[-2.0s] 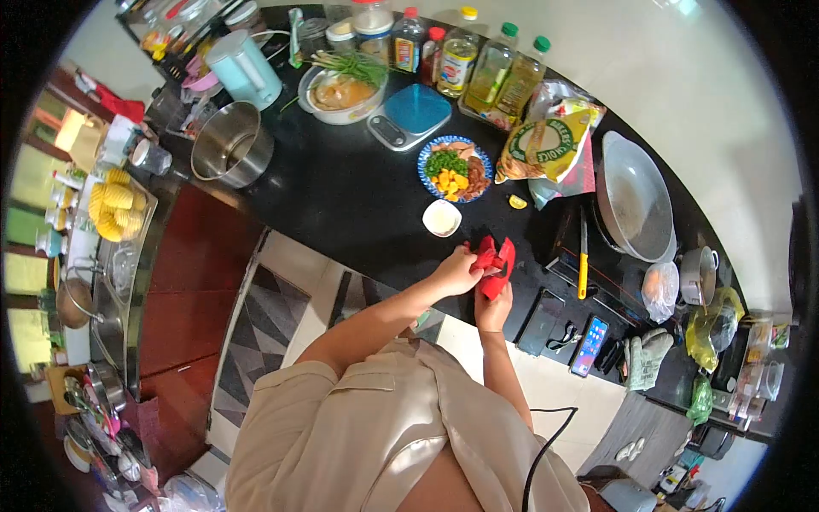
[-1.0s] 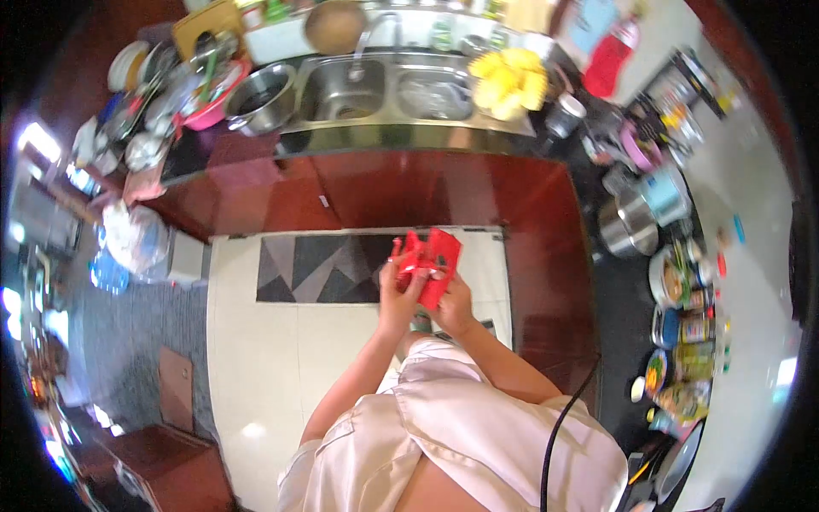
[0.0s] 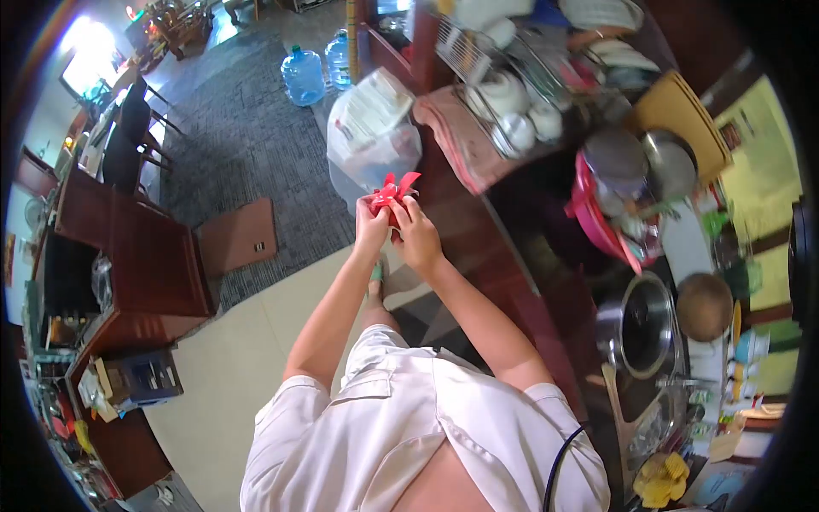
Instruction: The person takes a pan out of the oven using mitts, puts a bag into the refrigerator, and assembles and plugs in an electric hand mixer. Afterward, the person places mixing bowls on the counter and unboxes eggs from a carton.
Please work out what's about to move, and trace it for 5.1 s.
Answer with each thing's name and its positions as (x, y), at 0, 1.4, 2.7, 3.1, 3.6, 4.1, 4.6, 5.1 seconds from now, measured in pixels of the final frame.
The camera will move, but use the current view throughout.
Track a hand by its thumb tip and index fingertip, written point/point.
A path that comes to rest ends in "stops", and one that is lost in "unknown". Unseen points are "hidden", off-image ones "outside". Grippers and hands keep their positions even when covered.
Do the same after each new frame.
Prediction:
red cardboard packaging: (394, 196) (342, 117) hidden hidden hidden hidden hidden hidden
left hand: (383, 205)/(376, 198) (329, 139)/(326, 148) (129, 426)/(132, 432) (180, 481)/(183, 486) outside outside outside unknown
right hand: (395, 236)/(391, 205) (345, 131)/(351, 115) (141, 402)/(153, 409) (151, 471)/(163, 474) (196, 501)/(196, 496) outside outside outside

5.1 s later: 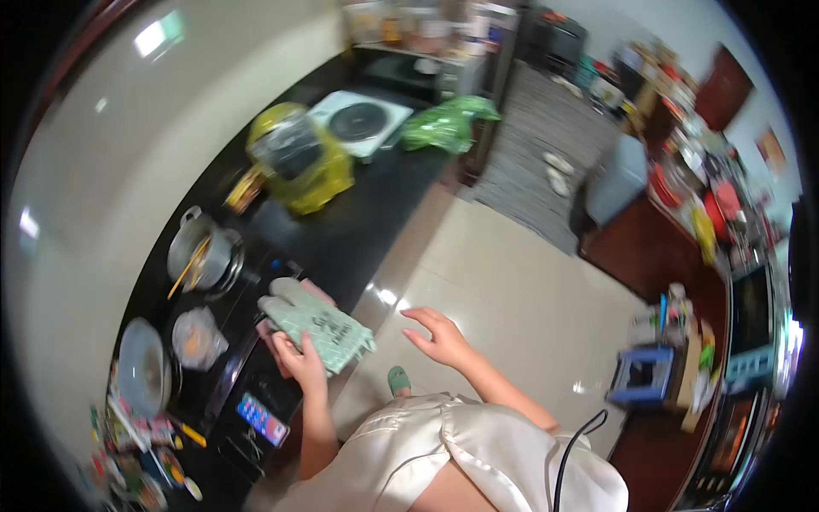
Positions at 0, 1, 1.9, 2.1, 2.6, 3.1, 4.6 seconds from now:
green oven mitt: (320, 326) (675, 478) outside hidden (736, 442) (734, 440) hidden
green oven mitt: (320, 351) (703, 419) (738, 425) (724, 429) (702, 430) (698, 431) (736, 425)
black oven's glass door: (732, 442) (732, 442) (735, 442) (723, 441) (704, 437) (702, 435) (740, 435)
left hand: (302, 334)/(295, 335) (712, 408)/(711, 406) (746, 417)/(745, 418) (733, 417)/(731, 421) (705, 419)/(703, 423) (702, 418)/(698, 422) (741, 421)/(740, 422)
right hand: (408, 334)/(407, 313) (666, 486)/(668, 481) outside unknown

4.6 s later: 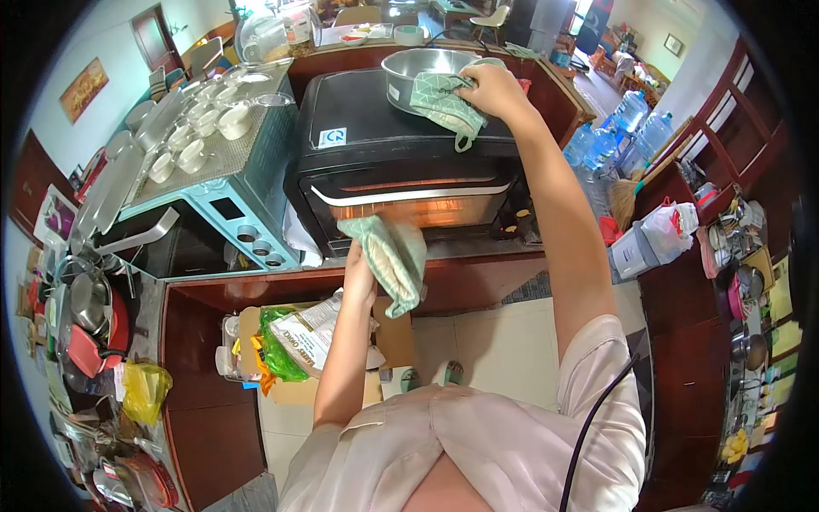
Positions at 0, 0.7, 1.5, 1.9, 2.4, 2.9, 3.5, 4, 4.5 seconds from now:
green oven mitt: (448, 102) (672, 410) outside hidden hidden hidden hidden hidden hidden
green oven mitt: (390, 260) (529, 369) outside outside hidden hidden hidden hidden hidden
round aluminum cake pan: (429, 77) (698, 374) hidden hidden hidden hidden hidden hidden hidden
left hand: (375, 238)/(376, 225) (542, 346)/(542, 357) outside outside outside unknown
right hand: (459, 94)/(463, 81) (660, 426)/(672, 416) unknown

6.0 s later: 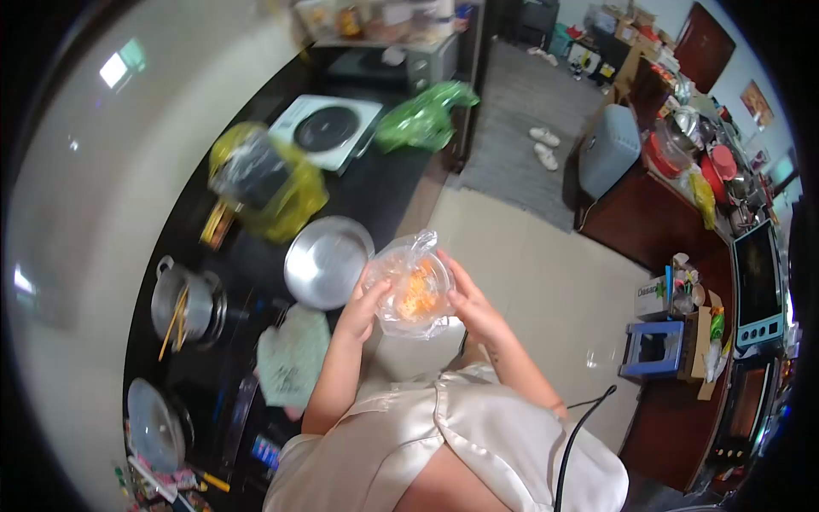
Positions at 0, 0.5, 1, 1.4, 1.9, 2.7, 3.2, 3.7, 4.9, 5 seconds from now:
clear plastic bag with food tub: (409, 287) (560, 107) outside outside outside outside outside hidden hidden hidden
left hand: (389, 282)/(388, 262) (559, 135)/(556, 105) outside/(501, 1) outside outside outside outside outside (527, 105)/(513, 76) (508, 124)/(488, 100)
right hand: (445, 290)/(435, 259) (560, 103)/(546, 107) outside outside (570, 5)/(559, 2) (617, 15)/(616, 16) (608, 8)/(610, 11) (595, 2)/(599, 4) (490, 32)/(481, 35) (507, 101)/(498, 102)

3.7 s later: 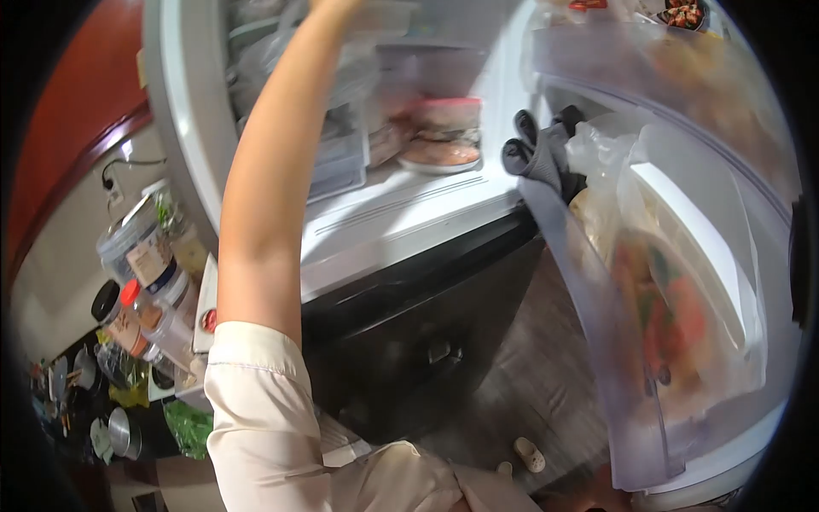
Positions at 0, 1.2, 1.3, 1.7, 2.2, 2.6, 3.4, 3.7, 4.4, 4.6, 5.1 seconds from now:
freezer door with flower stickers: (665, 256) hidden hidden hidden hidden hidden hidden hidden (358, 145) stops
left hand: outside (131, 495)/(112, 474) (124, 487)/(106, 465) (105, 496)/(92, 482) unknown
right hand: (661, 439)/(685, 417) (105, 441)/(105, 436) (108, 476)/(104, 470) unknown

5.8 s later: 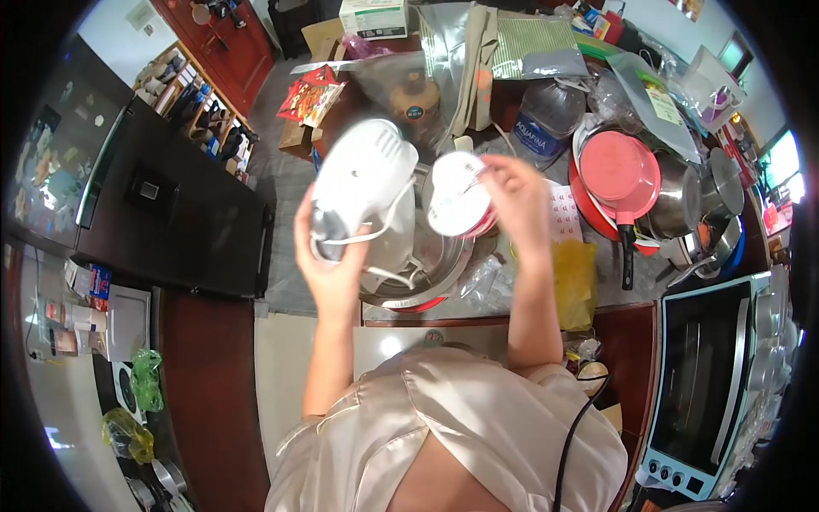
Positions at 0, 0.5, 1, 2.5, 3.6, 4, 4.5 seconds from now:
white electric hand mixer: (361, 186) (181, 362) (295, 343) hidden outside outside outside
red tub with white lid: (461, 196) (371, 127) (366, 135) (366, 135) hidden hidden hidden
large steel mixing bowl: (416, 250) (416, 250) (416, 250) (311, 288) outside outside outside
metal mixer beaters: hidden hidden (478, 166) (593, 240) outside outside outside
left hand: (362, 233)/(313, 196) (148, 437)/(140, 401) (284, 343)/(282, 329) (249, 326)/(260, 320) outside outside outside
right hand: (484, 178)/(484, 171) (387, 95)/(384, 106) (488, 137)/(488, 125) (631, 234)/(623, 222) outside outside outside

